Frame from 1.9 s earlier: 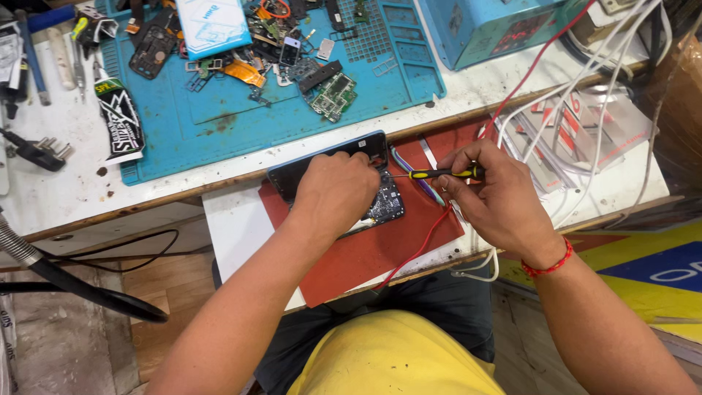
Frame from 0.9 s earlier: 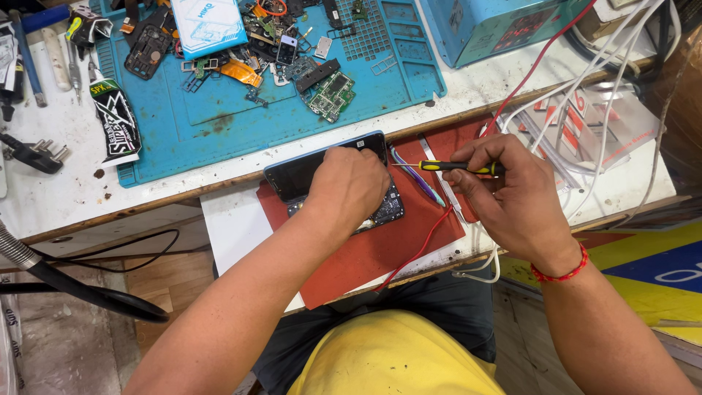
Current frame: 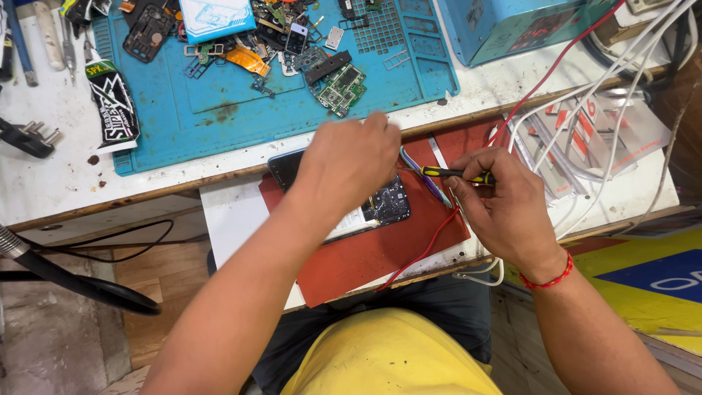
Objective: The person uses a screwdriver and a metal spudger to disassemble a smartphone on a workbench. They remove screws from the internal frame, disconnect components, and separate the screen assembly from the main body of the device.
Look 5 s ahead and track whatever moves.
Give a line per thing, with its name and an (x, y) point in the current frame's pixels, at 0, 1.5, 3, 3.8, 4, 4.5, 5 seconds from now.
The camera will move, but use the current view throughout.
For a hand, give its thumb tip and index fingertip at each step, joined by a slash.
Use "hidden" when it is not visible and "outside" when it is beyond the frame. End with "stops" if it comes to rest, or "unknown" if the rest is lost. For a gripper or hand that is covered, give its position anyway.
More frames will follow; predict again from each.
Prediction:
yellow and black screwdriver: (450, 172) (427, 173) hidden (401, 158) (401, 152) (409, 161) (448, 151)
left hand: (383, 151)/(377, 147) (371, 235)/(368, 213) (372, 232)/(369, 212) (374, 233)/(372, 213) (375, 233)/(372, 213) (379, 215)/(377, 196) (384, 167)/(387, 166)
right hand: (453, 181)/(469, 173) (432, 173)/(445, 168) (408, 155)/(426, 141) (401, 158)/(400, 149) (402, 158)/(411, 135) (421, 172)/(416, 159) (458, 155)/(454, 144)

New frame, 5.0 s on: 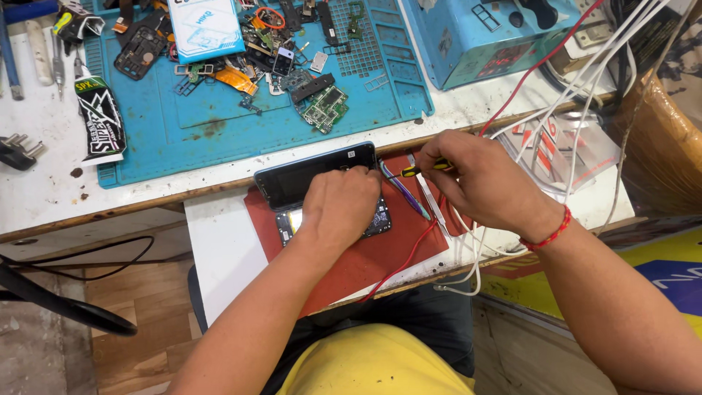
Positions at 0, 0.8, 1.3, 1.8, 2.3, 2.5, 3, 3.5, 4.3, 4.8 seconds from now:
yellow and black screwdriver: (422, 169) (437, 174) (447, 178) (442, 197) (441, 200) (416, 214) (389, 241) (390, 257) stops
left hand: (365, 184)/(367, 184) (379, 189)/(372, 192) (378, 195)/(373, 193) (384, 194)/(375, 193) (372, 197)/(372, 198) (375, 229)/(378, 200) (353, 233)/(359, 220) (352, 241)/(359, 230) (353, 241)/(363, 227) (354, 240)/(364, 227)
right hand: (431, 172)/(427, 163) (445, 179)/(446, 172) (454, 183)/(463, 177) (446, 204)/(457, 199) (446, 207)/(453, 202) (423, 222)/(431, 217) (405, 190)/(403, 185) (388, 200)/(388, 190) (386, 207)/(393, 194) (387, 208)/(393, 195)

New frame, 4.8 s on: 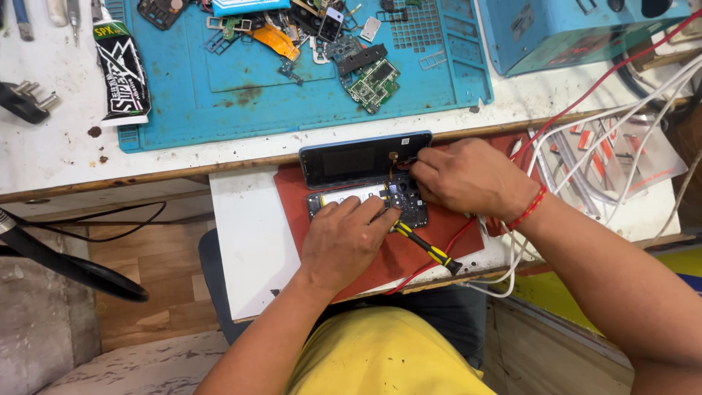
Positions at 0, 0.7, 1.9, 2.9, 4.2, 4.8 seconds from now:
yellow and black screwdriver: (423, 245) (424, 243) (425, 219) (462, 200) (442, 181) (473, 175)
left hand: (383, 224)/(395, 211) (384, 222)/(394, 210) (397, 215)/(397, 201) (397, 233)/(395, 224) (402, 236)/(397, 223) (414, 198)/(412, 193)
right hand: (419, 192)/(429, 178) (485, 88)/(481, 86) (439, 239)/(436, 218) (456, 201)/(468, 195) (440, 195)/(435, 174) (480, 183)/(478, 163)

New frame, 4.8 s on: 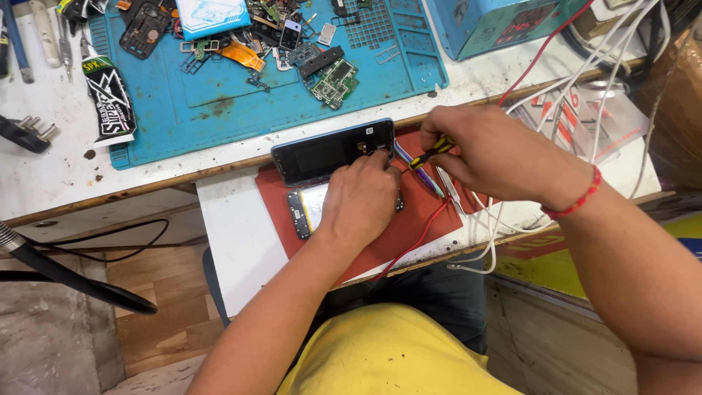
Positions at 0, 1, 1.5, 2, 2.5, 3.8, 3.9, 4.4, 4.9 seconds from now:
yellow and black screwdriver: (430, 153) (488, 173) (492, 175) (467, 175) (444, 184) (404, 176) (414, 169) (404, 177) (406, 172)
left hand: (386, 184)/(385, 180) (404, 160)/(394, 151) (403, 75)/(406, 67) (393, 65)/(408, 58) (378, 221)/(383, 209) (369, 222)/(375, 209) stops
right hand: (438, 160)/(433, 141) (496, 180)/(507, 172) (499, 184)/(513, 178) (469, 182)/(483, 181) (438, 186)/(458, 183) (413, 184)/(415, 171) (410, 184)/(404, 149) (405, 181)/(398, 163) (406, 175)/(409, 156)

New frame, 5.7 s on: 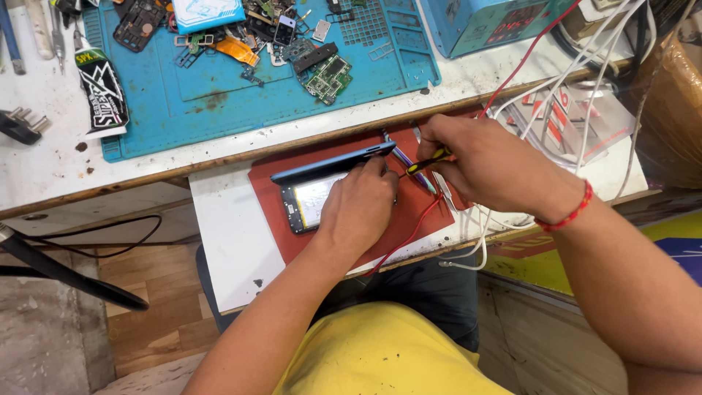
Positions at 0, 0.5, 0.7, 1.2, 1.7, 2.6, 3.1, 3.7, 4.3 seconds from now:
yellow and black screwdriver: (428, 161) (477, 170) (486, 177) (498, 187) (492, 184) (437, 167) (412, 173) (406, 178) (394, 183)
left hand: (383, 190)/(384, 187) (396, 188)/(392, 180) (397, 185)/(389, 176) (407, 74)/(401, 61) (396, 111)/(388, 99) (291, 163)/(270, 152) (349, 228)/(343, 212) (349, 226)/(348, 214) (344, 228)/(341, 214)
right hand: (433, 166)/(429, 147) (487, 178)/(501, 164) (493, 184)/(513, 174) (500, 197)/(526, 186) (495, 186)/(516, 172) (432, 171)/(469, 148) (407, 177)/(439, 162) (400, 187)/(428, 168) (392, 187)/(398, 166)

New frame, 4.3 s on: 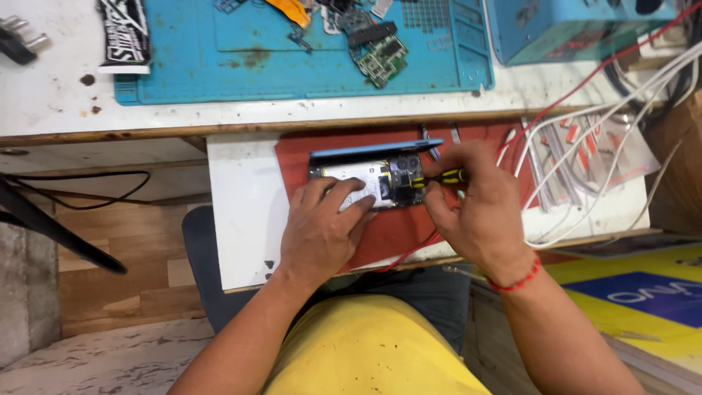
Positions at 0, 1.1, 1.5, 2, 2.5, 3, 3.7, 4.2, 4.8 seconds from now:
yellow and black screwdriver: (439, 179) (430, 174) (412, 175) (413, 177) (463, 181) (483, 200) (502, 205) (514, 210) (502, 202)
blue phone back cover: (375, 150) (375, 150) (375, 150) (375, 150) (375, 150) (375, 150) (375, 150) (375, 150) (380, 177)
left hand: (369, 216)/(370, 201) (370, 217)/(370, 202) (371, 215)/(372, 201) (400, 202)/(391, 183) (379, 197)/(380, 195) (389, 193)/(384, 181) (470, 104)/(465, 92) (462, 79)/(462, 73) (348, 198)/(345, 170)
right hand: (433, 182)/(448, 161) (428, 183)/(437, 165) (423, 178)/(424, 170) (423, 180)/(422, 169) (466, 193)/(472, 176) (486, 210)/(500, 203) (502, 215)/(522, 209) (516, 220)/(534, 216) (514, 211)/(516, 207)

